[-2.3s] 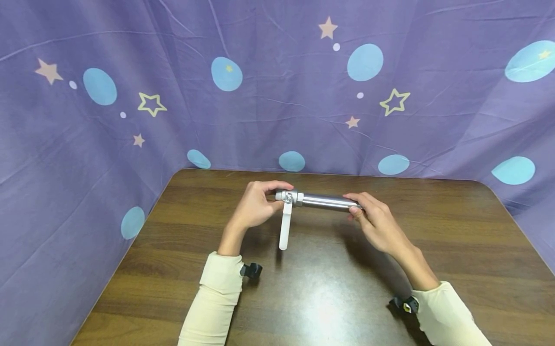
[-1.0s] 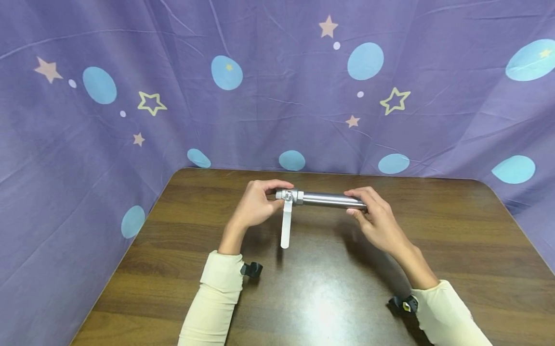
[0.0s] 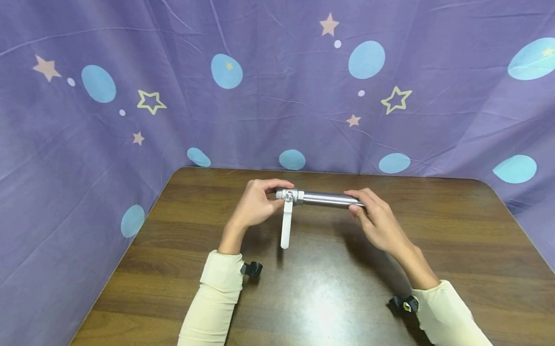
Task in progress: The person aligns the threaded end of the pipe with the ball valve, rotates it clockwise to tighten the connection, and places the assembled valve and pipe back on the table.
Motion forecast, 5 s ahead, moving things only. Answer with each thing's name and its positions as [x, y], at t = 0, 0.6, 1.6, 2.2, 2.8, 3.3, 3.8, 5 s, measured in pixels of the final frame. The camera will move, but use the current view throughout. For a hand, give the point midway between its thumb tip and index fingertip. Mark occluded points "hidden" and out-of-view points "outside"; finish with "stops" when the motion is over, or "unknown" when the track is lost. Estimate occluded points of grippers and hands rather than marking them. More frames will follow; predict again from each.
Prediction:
metal ball valve with white lever: [289, 198] [289, 198] [290, 197] [289, 197] [288, 197] [289, 198] [288, 199] [289, 217]
steel threaded pipe: [336, 200] [336, 200] [335, 199] [335, 199] [335, 199] [336, 200] [334, 202] [332, 219]
left hand: [282, 194] [283, 194] [283, 195] [282, 194] [281, 194] [282, 194] [282, 196] [283, 216]
right hand: [342, 200] [343, 202] [342, 202] [341, 201] [342, 201] [342, 202] [340, 205] [337, 223]

